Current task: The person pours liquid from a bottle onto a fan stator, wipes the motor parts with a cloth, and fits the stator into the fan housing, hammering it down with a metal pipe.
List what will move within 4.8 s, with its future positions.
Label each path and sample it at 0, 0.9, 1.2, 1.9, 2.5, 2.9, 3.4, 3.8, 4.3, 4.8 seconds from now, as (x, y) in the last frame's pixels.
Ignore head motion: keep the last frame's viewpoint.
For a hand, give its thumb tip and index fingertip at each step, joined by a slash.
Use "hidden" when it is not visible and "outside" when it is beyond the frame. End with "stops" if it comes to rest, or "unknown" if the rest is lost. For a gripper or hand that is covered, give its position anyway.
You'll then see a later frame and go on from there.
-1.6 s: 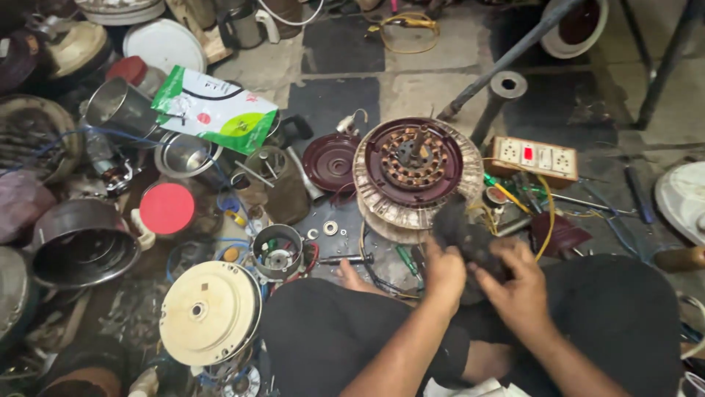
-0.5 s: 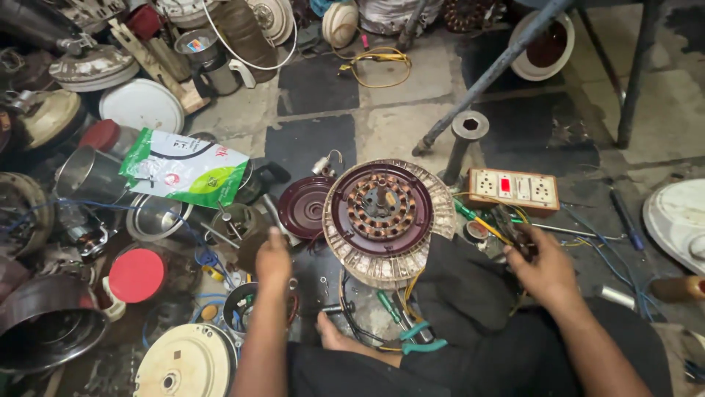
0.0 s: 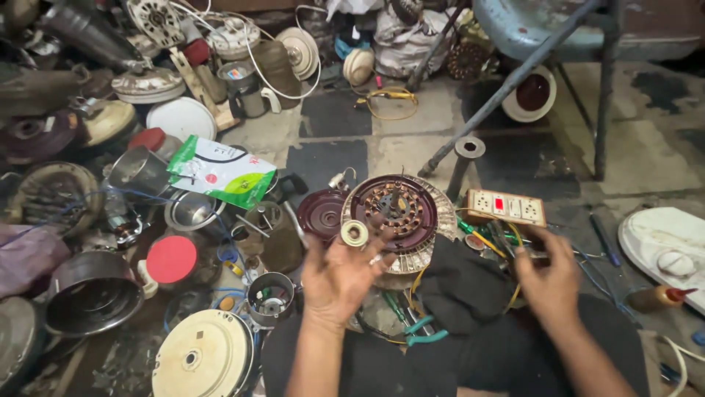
small ball bearing: (354, 233) (401, 162) (390, 159) (373, 166) (379, 183) (376, 193) (375, 195) (380, 199) stops
left hand: (306, 238)/(362, 217) (379, 180)/(382, 170) (382, 169)/(384, 164) (374, 187)/(373, 179) (341, 188)/(341, 175) (363, 219)/(357, 180) (375, 236)/(362, 183) (377, 237)/(364, 184) (385, 199)/(379, 187) (382, 194)/(376, 192)
right hand: (520, 250)/(531, 228) (404, 184)/(410, 162) (399, 176)/(396, 155) (381, 187)/(376, 163) (385, 206)/(382, 184) (382, 214)/(377, 191) (377, 215)/(386, 193) (401, 205)/(403, 179) (434, 219)/(434, 205) (444, 227)/(447, 216)

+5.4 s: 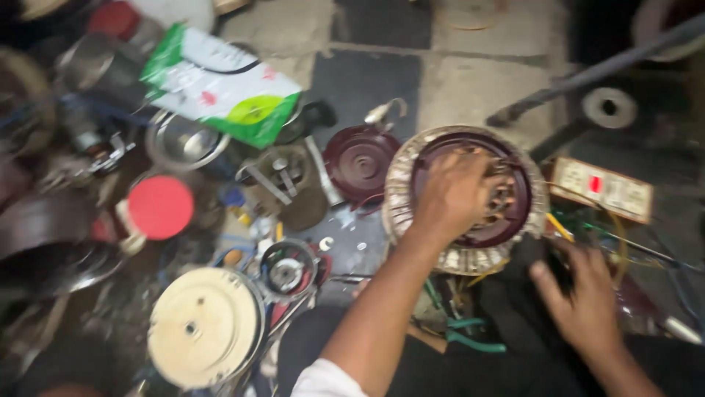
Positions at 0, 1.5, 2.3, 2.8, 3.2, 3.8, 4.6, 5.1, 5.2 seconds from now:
black cloth: (518, 292) (545, 261) (580, 251) (573, 243) (617, 265) (603, 215) (696, 224) stops
steel punch rod: (348, 279) hidden hidden hidden (399, 178) (403, 171) (416, 174) (421, 195) (409, 202)
left hand: (500, 179)/(493, 158) outside (370, 249)/(368, 247) (359, 252)/(357, 242) (415, 182)/(417, 172) (432, 174)/(413, 159) (444, 172)/(435, 156) (460, 197)/(442, 184) (447, 212)/(432, 195)
right hand: (539, 276)/(560, 248) (574, 245)/(588, 239) (576, 272)/(581, 259) (552, 277)/(554, 265) (516, 298)/(503, 282) (580, 270)/(590, 205) outside outside outside

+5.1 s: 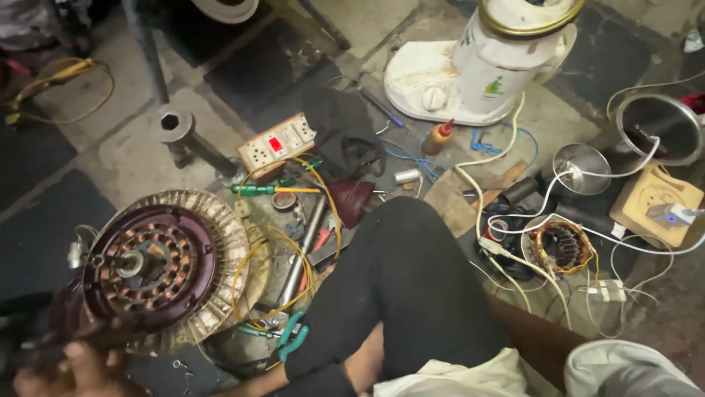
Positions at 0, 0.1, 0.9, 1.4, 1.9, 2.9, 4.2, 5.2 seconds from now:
steel punch rod: (83, 344) (84, 358) hidden hidden (29, 313) (56, 233) outside (28, 265)
thick metal pipe: hidden hidden hidden hidden hidden (70, 117) (11, 196) (42, 215)
left hand: (81, 336)/(56, 339) (89, 355)/(70, 349) (438, 279)/(429, 275) (298, 283)/(282, 273) (70, 298)/(26, 293) (83, 246)/(36, 219) (2, 276)/outside (46, 265)/(11, 246)
right hand: (434, 212)/(435, 193) (427, 211)/(426, 194) (566, 207)/(568, 199) (590, 246)/(591, 226) (476, 174)/(485, 157) (82, 187)/(67, 101) (55, 252)/(17, 176) (84, 250)/(34, 178)

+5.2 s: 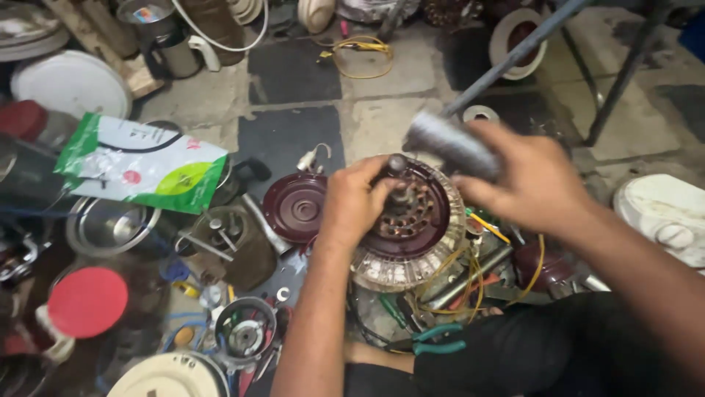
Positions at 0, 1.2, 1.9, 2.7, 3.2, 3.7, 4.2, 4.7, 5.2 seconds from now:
steel punch rod: (394, 169) (433, 165) (399, 151) (431, 165) (418, 158) (397, 152) (405, 153) (444, 171) (383, 145)
thick metal pipe: (455, 147) (575, 106) (506, 79) (541, 106) (524, 134) (510, 88) (507, 108) (704, 82) (524, 110)
left hand: (403, 175)/(398, 152) (429, 179)/(429, 148) (410, 166)/(399, 140) (433, 179)/(432, 150) (421, 172)/(418, 145) (408, 166)/(400, 139) (413, 170)/(407, 142) (443, 189)/(445, 160) (397, 157)/(388, 135)
right hand: (460, 184)/(471, 122) (545, 164)/(595, 99) (489, 141)/(527, 70) (518, 149)/(551, 94) (489, 178)/(511, 142) (484, 141)/(522, 80) (493, 154)/(519, 102) (584, 133)/(635, 92) (497, 152)/(524, 110)

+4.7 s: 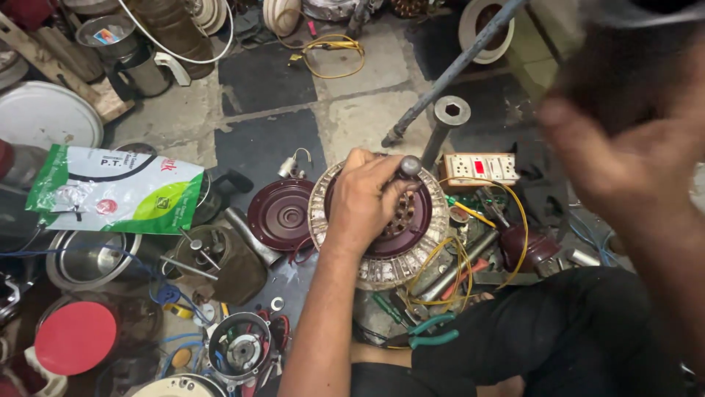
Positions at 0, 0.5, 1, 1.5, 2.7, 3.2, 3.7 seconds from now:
steel punch rod: (408, 169) (345, 149) (350, 159) (395, 168) (366, 156) (370, 150) (400, 166)
thick metal pipe: (628, 66) (474, 104) (384, 125) (473, 110) (522, 54) (473, 121) (441, 165)
left hand: (409, 186)/(407, 158) (360, 160)/(348, 139) (357, 171)/(349, 147) (399, 183)/(390, 155) (374, 169)/(365, 144) (381, 169)/(375, 142) (399, 187)/(391, 161)
right hand: (528, 122)/(570, 79) (454, 147)/(475, 103) (404, 163)/(404, 121) (458, 155)/(480, 109) (454, 151)/(476, 82) (456, 164)/(475, 117) (452, 194)/(460, 153)

